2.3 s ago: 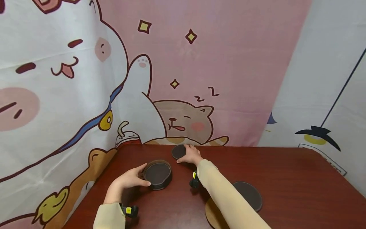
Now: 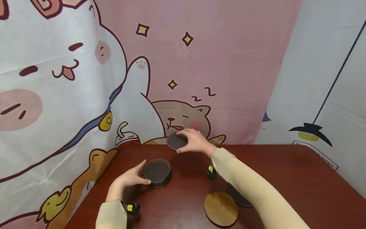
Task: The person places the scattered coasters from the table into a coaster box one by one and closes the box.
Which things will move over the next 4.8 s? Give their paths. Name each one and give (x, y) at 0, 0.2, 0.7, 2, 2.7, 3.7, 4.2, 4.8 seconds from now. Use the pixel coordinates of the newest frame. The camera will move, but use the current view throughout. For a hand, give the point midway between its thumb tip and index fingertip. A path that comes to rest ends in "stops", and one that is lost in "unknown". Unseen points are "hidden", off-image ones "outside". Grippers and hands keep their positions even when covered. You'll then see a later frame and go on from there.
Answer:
dark round coaster: (177, 141) (176, 141) (171, 141) (157, 167) (155, 171) stops
dark round coaster: (240, 195) (240, 195) (240, 195) (240, 195) (240, 195) (240, 195) (240, 195) (249, 191)
right hand: (181, 143) (180, 142) (175, 143) (161, 169) (159, 171) (207, 167) (241, 184) (243, 194)

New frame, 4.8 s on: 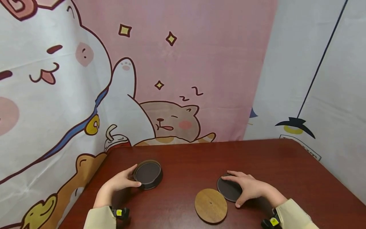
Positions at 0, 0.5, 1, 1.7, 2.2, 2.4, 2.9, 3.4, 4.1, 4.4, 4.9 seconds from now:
dark round coaster: (232, 188) (231, 188) (230, 183) (227, 159) (220, 155) (216, 158) (205, 164) (193, 165) (171, 166) (160, 165) (148, 168)
right hand: (232, 191) (232, 192) (232, 186) (229, 163) (223, 159) (219, 162) (208, 168) (196, 169) (174, 170) (163, 169) (152, 172)

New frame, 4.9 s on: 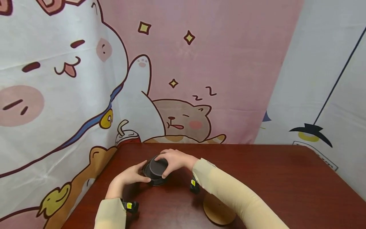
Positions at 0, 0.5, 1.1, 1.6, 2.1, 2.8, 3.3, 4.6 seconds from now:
round wooden lid: (219, 209) (219, 209) (219, 209) (219, 209) (219, 209) (219, 209) (219, 207) (211, 178)
right hand: (162, 169) (158, 171) (158, 169) (166, 171) (171, 173) (213, 203) (221, 214) (214, 185)

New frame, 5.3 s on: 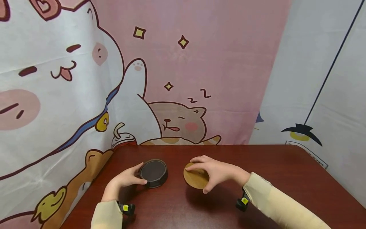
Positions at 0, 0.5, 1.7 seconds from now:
round wooden lid: (196, 176) (174, 173) (152, 167)
right hand: (199, 181) (177, 178) (153, 172)

